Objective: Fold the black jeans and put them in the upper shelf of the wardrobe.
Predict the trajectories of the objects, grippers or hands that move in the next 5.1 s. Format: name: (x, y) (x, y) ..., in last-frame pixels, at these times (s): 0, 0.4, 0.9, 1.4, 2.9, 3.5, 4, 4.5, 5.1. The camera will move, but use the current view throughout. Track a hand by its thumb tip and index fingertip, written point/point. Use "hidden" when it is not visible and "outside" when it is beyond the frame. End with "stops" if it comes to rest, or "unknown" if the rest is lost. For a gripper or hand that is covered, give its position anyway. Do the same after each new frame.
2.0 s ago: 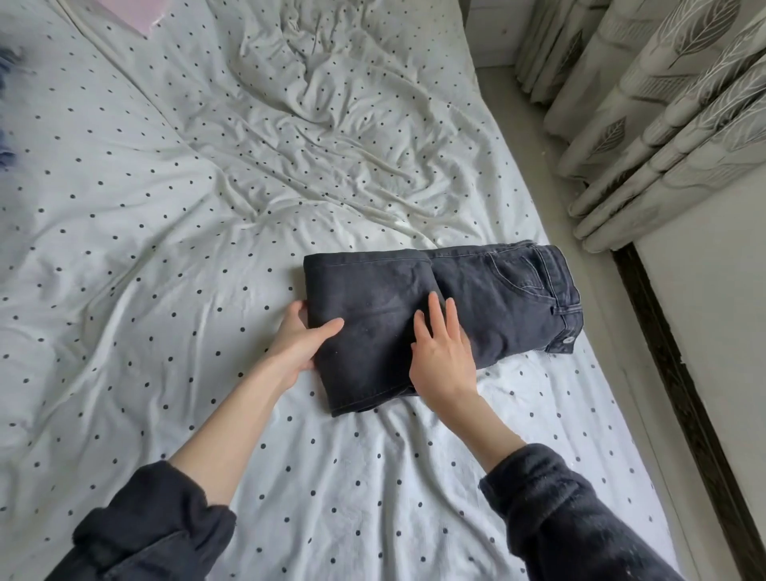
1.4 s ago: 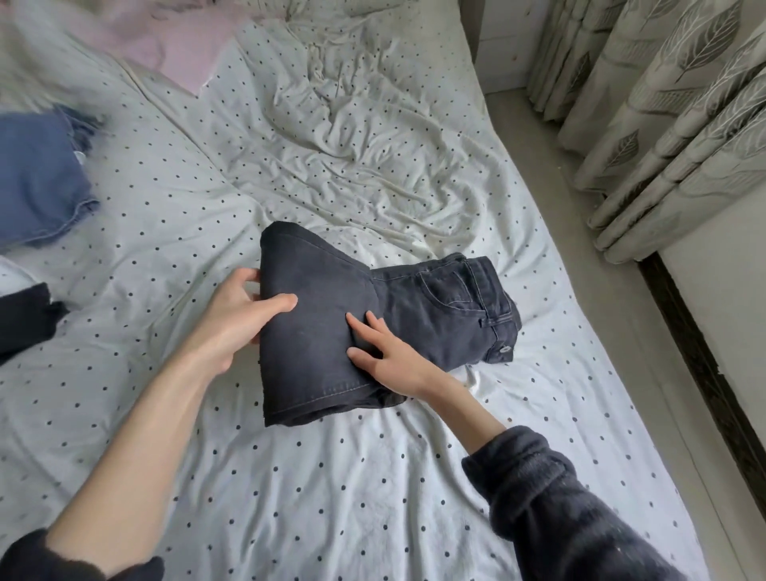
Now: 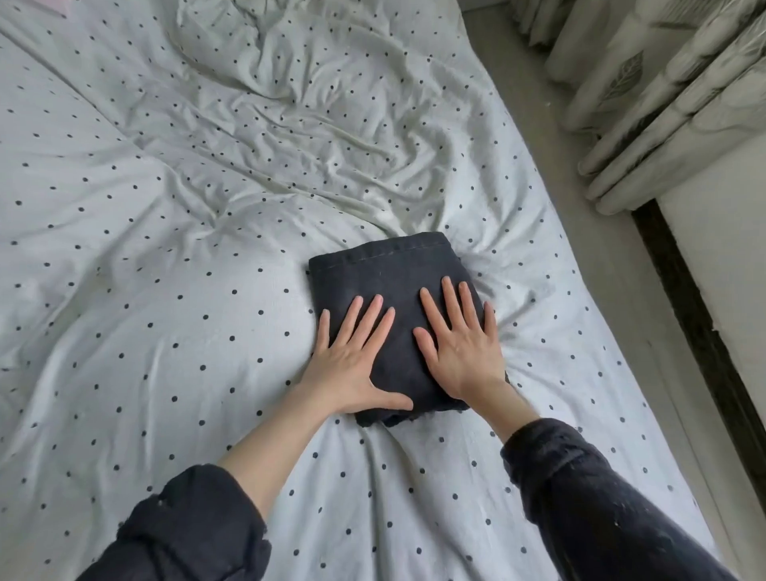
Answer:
black jeans: (397, 323) (402, 325) (412, 320) (366, 389) (303, 496) outside hidden hidden hidden
left hand: (412, 405)/(389, 303) (415, 405)/(389, 308) (345, 257)/(338, 269) (265, 446)/(258, 444) (213, 471)/(225, 475) outside unknown
right hand: (420, 328)/(425, 285) (421, 336)/(428, 294) (430, 380)/(432, 349) (442, 409)/(450, 357) (392, 501)/(394, 503) outside unknown

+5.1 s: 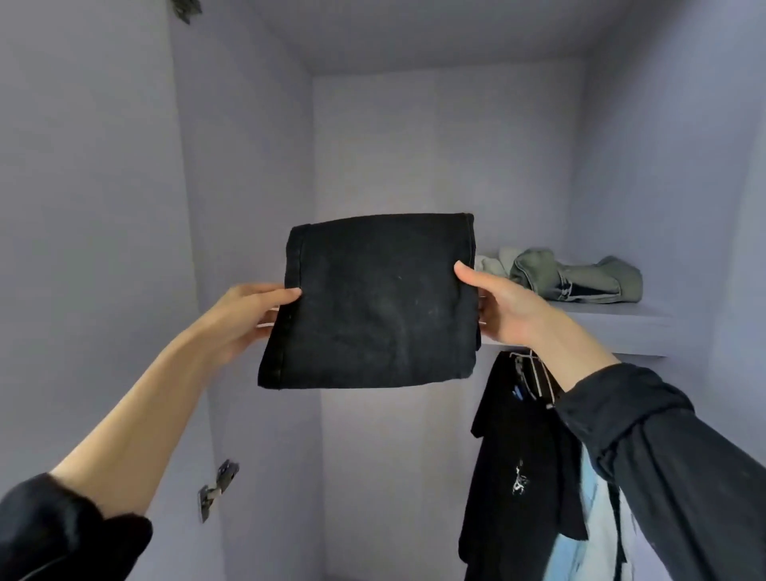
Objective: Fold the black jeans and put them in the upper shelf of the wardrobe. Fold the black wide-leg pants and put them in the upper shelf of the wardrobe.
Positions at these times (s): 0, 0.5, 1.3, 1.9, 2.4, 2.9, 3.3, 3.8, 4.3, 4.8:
black jeans: (375, 302) (340, 242) (324, 266) (343, 257) (334, 251) hidden hidden hidden hidden hidden
left hand: (300, 292)/(308, 298) (293, 231)/(291, 238) (319, 272)/(317, 255) (325, 268)/(332, 249) (302, 253)/(296, 239) outside unknown
right hand: (452, 268)/(446, 283) (385, 216)/(390, 237) (388, 268)/(396, 268) (389, 272)/(395, 267) (345, 243)/(339, 247) outside unknown

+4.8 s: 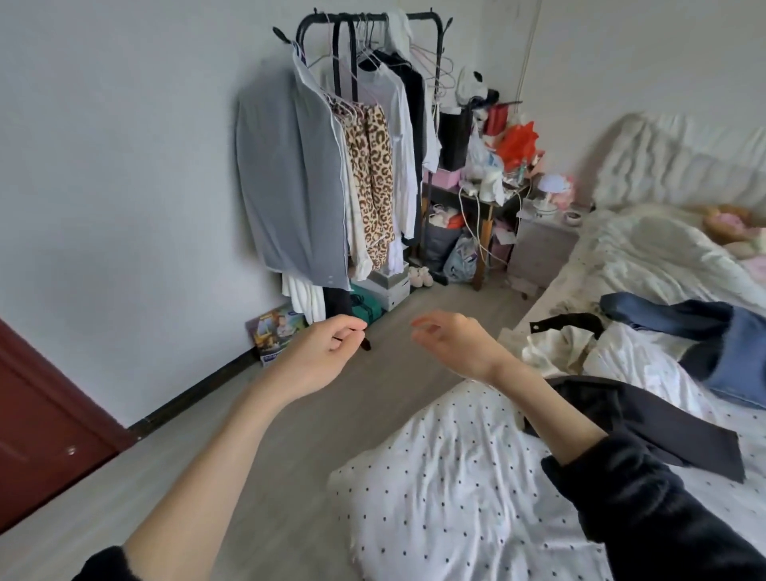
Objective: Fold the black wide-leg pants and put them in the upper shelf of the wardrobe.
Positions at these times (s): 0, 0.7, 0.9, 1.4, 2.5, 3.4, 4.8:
black wide-leg pants: (640, 419) (640, 419) (640, 419) (640, 419) (640, 419) (599, 469) (633, 469)
beige garment: (548, 350) (548, 350) (548, 350) (548, 350) (548, 350) (538, 362) (527, 365)
left hand: (361, 329)/(371, 324) (407, 245)/(416, 249) (439, 250)/(449, 256) (512, 280)/(517, 289) (589, 379)/(605, 397) (549, 402)/(558, 417) (533, 383)/(542, 396)
right hand: (417, 329)/(407, 324) (445, 257)/(451, 258) (472, 266)/(479, 269) (526, 311)/(536, 320) (573, 381)/(581, 416) (524, 437)/(556, 447) (550, 421)/(561, 434)

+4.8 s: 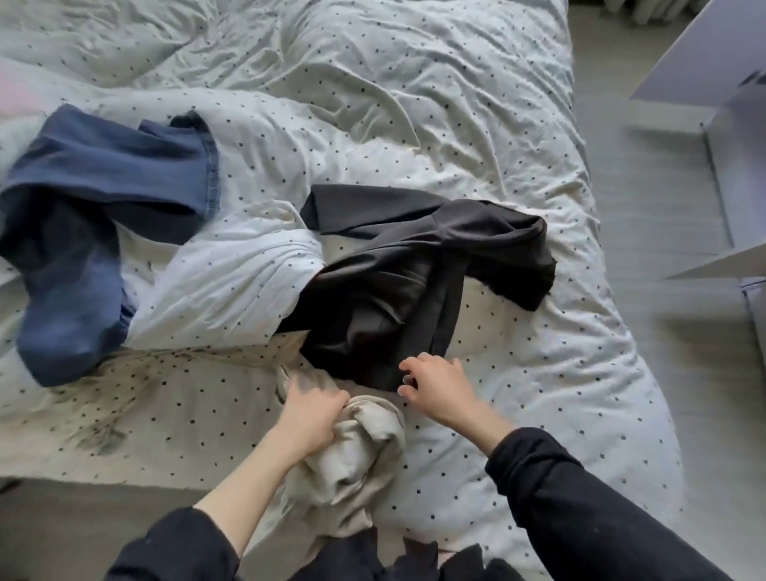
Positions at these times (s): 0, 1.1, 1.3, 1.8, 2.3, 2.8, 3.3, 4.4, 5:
black wide-leg pants: (413, 276) (406, 261) (406, 265) (412, 283) (468, 297) (474, 313) (452, 302) outside hidden
beige garment: (341, 455) (188, 299) (192, 301) (259, 359) stops
left hand: (335, 424)/(342, 400) (296, 325)/(296, 280) (288, 323)/(288, 275) (354, 422)/(364, 358) (435, 309)/(440, 270) (474, 210)/(467, 204) (413, 221)/(423, 196) unknown
right hand: (400, 378)/(398, 358) (380, 328)/(377, 314) (358, 359)/(379, 294) (460, 369)/(444, 354) (572, 277)/(566, 270) (504, 357)/(536, 300) (525, 352)/(516, 353) unknown

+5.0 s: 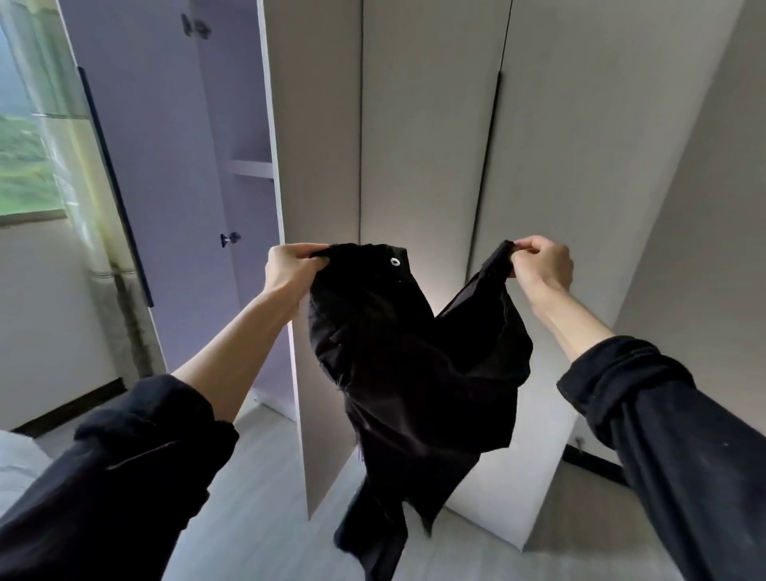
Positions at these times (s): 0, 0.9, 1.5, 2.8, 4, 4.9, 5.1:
black wide-leg pants: (416, 383) hidden outside outside outside outside outside
left hand: (326, 264)/(330, 250) outside unknown

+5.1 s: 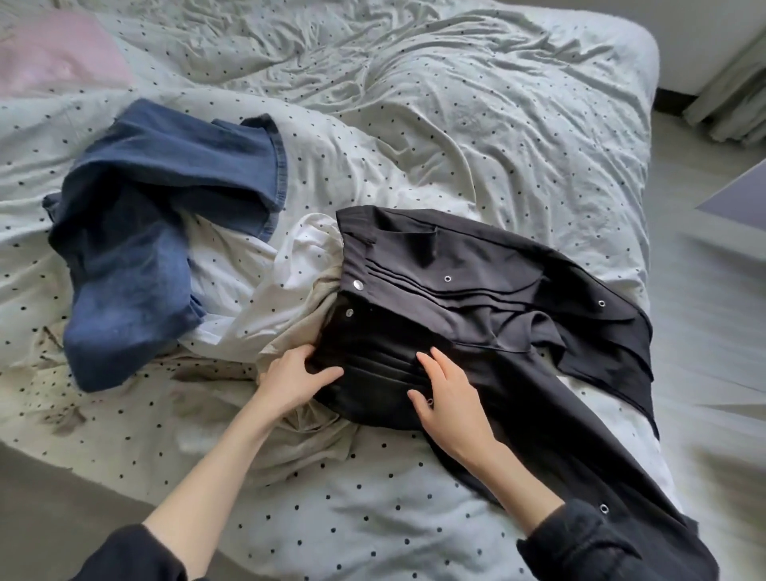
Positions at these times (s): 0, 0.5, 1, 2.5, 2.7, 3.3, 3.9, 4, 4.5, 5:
black wide-leg pants: (491, 350) (461, 390) (438, 413) (448, 391) (462, 396) (427, 380) (468, 344) (475, 344) (471, 338) (478, 335)
left hand: (342, 363)/(324, 354) (254, 315)/(238, 349) (218, 363)/(215, 325) (594, 436)/(593, 407) (581, 464)/(602, 433) (436, 557)/(481, 515) (511, 303)/(515, 295) (507, 289)/(507, 282) (497, 285)/(491, 278) (503, 287)/(491, 280)
right hand: (410, 383)/(419, 343) (370, 453)/(372, 371) (350, 483)/(363, 434) (688, 485)/(684, 465) (676, 511)/(676, 487) outside (724, 423)/(704, 403) (715, 402)/(696, 385) (663, 359)/(654, 354) (665, 353)/(675, 356)

